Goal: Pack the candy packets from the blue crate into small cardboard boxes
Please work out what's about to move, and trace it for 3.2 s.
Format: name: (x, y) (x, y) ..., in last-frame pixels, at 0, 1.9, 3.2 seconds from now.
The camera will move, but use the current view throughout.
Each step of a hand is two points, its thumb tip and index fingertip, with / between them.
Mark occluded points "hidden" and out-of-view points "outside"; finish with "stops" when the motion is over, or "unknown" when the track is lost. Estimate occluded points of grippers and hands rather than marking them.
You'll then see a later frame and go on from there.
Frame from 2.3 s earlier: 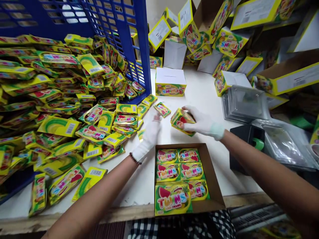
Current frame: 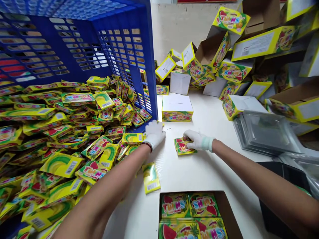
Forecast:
stack of yellow-green candy packets: (184, 146) (179, 150) (180, 208)
left hand: (165, 133)/(163, 129) (163, 148)/(164, 141) outside
right hand: (188, 147)/(184, 140) (178, 159)/(179, 140) unknown

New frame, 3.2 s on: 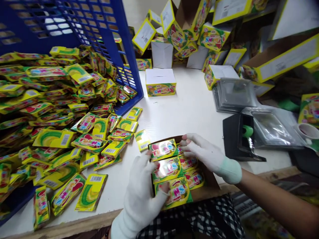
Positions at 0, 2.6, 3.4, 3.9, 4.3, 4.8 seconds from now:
yellow-green candy packet: (92, 192) outside (195, 180) stops
yellow-green candy packet: (68, 193) (68, 193) (80, 183) (127, 198) (197, 165) (190, 165)
left hand: (163, 182)/(158, 164) (156, 238)/(159, 207) (84, 186)/(77, 176) (125, 182)/(120, 173) (160, 176)/(153, 160) (138, 152)/(133, 146)

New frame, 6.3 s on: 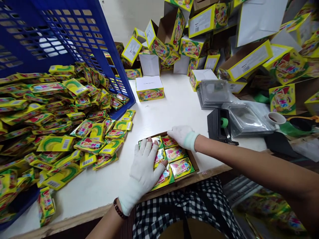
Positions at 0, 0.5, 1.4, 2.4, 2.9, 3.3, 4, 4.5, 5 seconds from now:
yellow-green candy packet: (112, 147) (112, 147) (112, 147) (134, 137) (186, 161) (185, 170) (182, 171) stops
yellow-green candy packet: (106, 160) (106, 160) (106, 160) (106, 160) (108, 164) (110, 162) (135, 156) (175, 151) (177, 156)
yellow-green candy packet: hidden hidden hidden hidden hidden hidden (77, 170) (95, 149) (96, 144)
left hand: (165, 161)/(158, 144) (165, 162)/(159, 145) (164, 163)/(159, 145) (129, 143)/(128, 138) (108, 168)/(110, 161) (104, 171)/(108, 160) (136, 165)/(132, 147) (92, 157)/(91, 145) (95, 143)/(90, 141)
right hand: (173, 136)/(172, 137) (170, 142)/(169, 141) (174, 153)/(167, 143) (161, 144)/(157, 141) (186, 162)/(182, 157) (183, 168)/(178, 163) (157, 152)/(153, 140) (182, 149)/(178, 145) (177, 154)/(175, 149)

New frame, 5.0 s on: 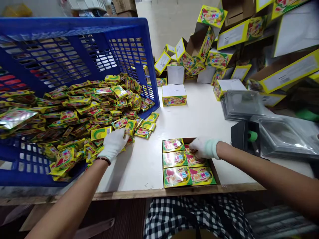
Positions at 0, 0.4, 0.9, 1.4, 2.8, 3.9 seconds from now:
yellow-green candy packet: (128, 135) (181, 132) (194, 144) (189, 144) (192, 146) (192, 146)
yellow-green candy packet: (143, 133) (143, 133) (143, 133) (143, 133) (147, 134) (162, 142)
left hand: (128, 134)/(124, 132) (180, 152)/(184, 136) (179, 149)/(179, 140) (178, 150)/(177, 139) (153, 137)/(142, 125) (167, 147)/(160, 132)
right hand: (197, 157)/(194, 153) (186, 133)/(181, 130) (197, 141)/(192, 137) (198, 146)/(193, 141) (190, 149)/(183, 142) (193, 165)/(189, 163)

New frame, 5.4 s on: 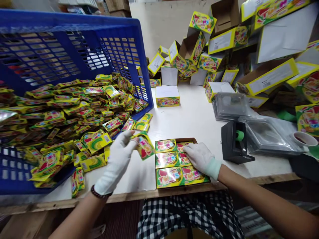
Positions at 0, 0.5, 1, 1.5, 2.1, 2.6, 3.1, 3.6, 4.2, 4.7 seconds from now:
yellow-green candy packet: (144, 145) (187, 130) (187, 138) (181, 143) (185, 145) stops
yellow-green candy packet: hidden hidden hidden hidden hidden hidden (100, 149) (132, 135) (196, 167) (192, 175)
yellow-green candy packet: hidden hidden hidden hidden hidden hidden hidden (80, 168) (99, 161) (135, 149)
left hand: (138, 138)/(134, 132) (173, 135)/(168, 129) (173, 142)/(174, 134) (167, 144)/(166, 139) (183, 147)/(183, 147) (197, 158)/(197, 154) (117, 155)/(103, 143) (124, 145)/(120, 136) (98, 162)/(104, 155) (132, 156)/(126, 149)
right hand: (185, 153)/(184, 153) (189, 130)/(185, 122) (190, 134)/(186, 133) (184, 140)/(182, 140) (189, 146)/(187, 135) (205, 147)/(201, 135) (186, 159)/(178, 152) (183, 156)/(179, 148) (192, 158)/(186, 157) (188, 165)/(189, 171)

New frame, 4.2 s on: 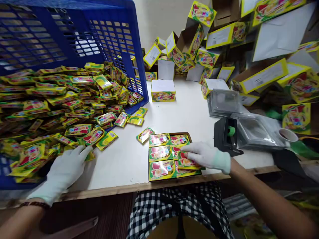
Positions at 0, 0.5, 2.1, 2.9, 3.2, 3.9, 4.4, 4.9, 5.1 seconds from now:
yellow-green candy packet: (188, 161) (184, 168) stops
yellow-green candy packet: (88, 155) (126, 143) (179, 150) stops
yellow-green candy packet: (107, 140) (107, 140) (121, 144) (175, 130) (175, 137) (178, 137) stops
left hand: (87, 156)/(94, 149) (123, 150)/(118, 143) (121, 150)/(120, 142) (166, 126)/(165, 123) (165, 135)/(165, 130) (180, 158)/(177, 137) (182, 161)/(180, 141) (178, 160)/(182, 138) (177, 160)/(182, 138)
right hand: (185, 152)/(179, 151) (181, 159)/(182, 164) (178, 151)/(175, 139) (177, 125)/(174, 124) (181, 132)/(175, 130) (182, 139)/(182, 127) (203, 108)/(201, 104) (212, 102)/(214, 105) (212, 102)/(214, 105)

